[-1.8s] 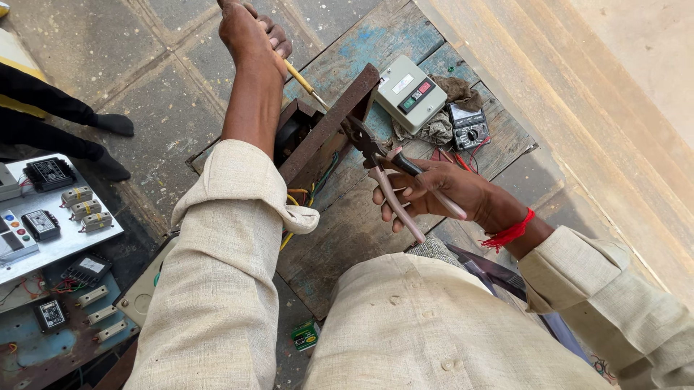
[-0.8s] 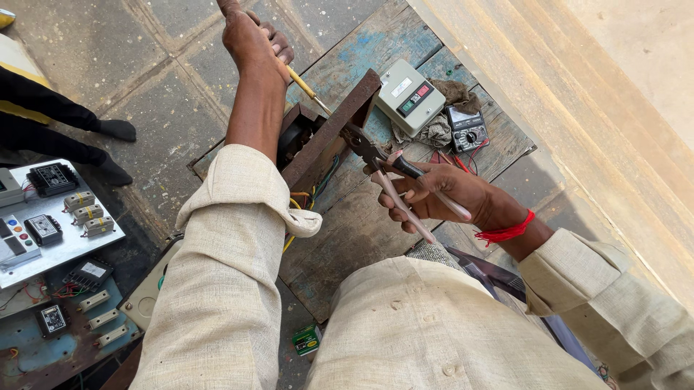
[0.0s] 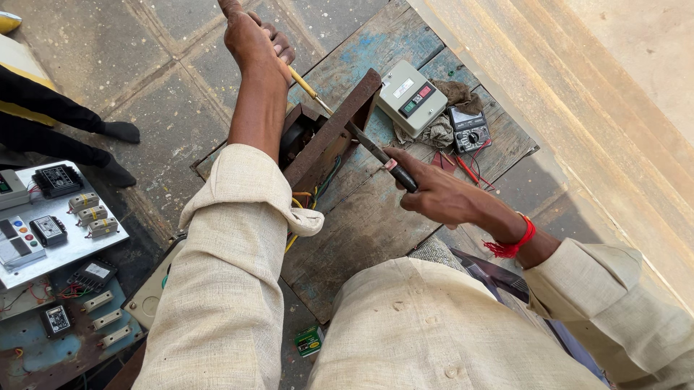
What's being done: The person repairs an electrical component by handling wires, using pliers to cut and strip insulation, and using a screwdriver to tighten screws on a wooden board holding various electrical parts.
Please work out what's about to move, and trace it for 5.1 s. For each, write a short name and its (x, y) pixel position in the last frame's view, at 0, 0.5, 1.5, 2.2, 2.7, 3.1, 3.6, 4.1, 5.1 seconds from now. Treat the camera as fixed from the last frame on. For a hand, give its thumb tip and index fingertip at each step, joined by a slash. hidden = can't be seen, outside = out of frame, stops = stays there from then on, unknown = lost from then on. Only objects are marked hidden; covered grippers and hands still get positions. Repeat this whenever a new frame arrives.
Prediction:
left hand: (217, 1)/(253, 25) (216, 3)/(255, 20) outside/(251, 24) outside/(251, 26) (213, 2)/(250, 25) (228, 10)/(255, 24) outside/(252, 24) outside/(255, 25) (222, 0)/(259, 27)
right hand: (404, 207)/(381, 176) (410, 191)/(370, 175) (399, 207)/(383, 163) (392, 201)/(375, 169) (402, 209)/(385, 161) (406, 191)/(376, 171) (405, 200)/(380, 169) (415, 191)/(373, 174) (406, 207)/(377, 177)

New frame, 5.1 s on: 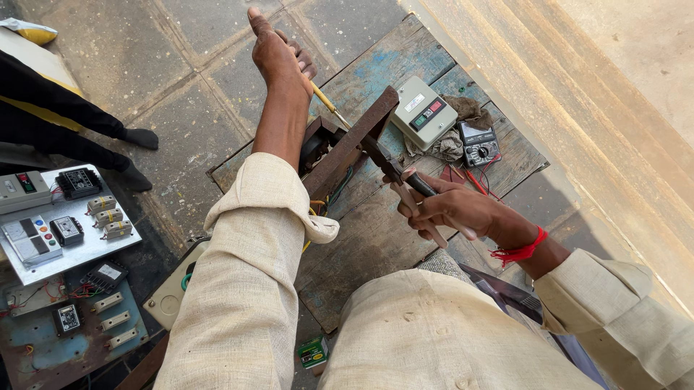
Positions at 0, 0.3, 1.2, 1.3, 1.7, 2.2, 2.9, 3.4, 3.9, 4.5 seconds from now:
pink-handled pliers: (403, 182) (406, 179) (400, 180) (401, 180) (399, 177) (399, 179) (399, 177) (400, 178) (403, 202) (387, 201)
right hand: (416, 214)/(388, 185) (420, 202)/(395, 186) (410, 208)/(389, 185) (417, 201)/(391, 183) (416, 213)/(405, 166) (405, 210)/(388, 180) (415, 212)/(402, 166) (406, 213)/(389, 178) (413, 220)/(408, 203) (376, 131)/(357, 158)

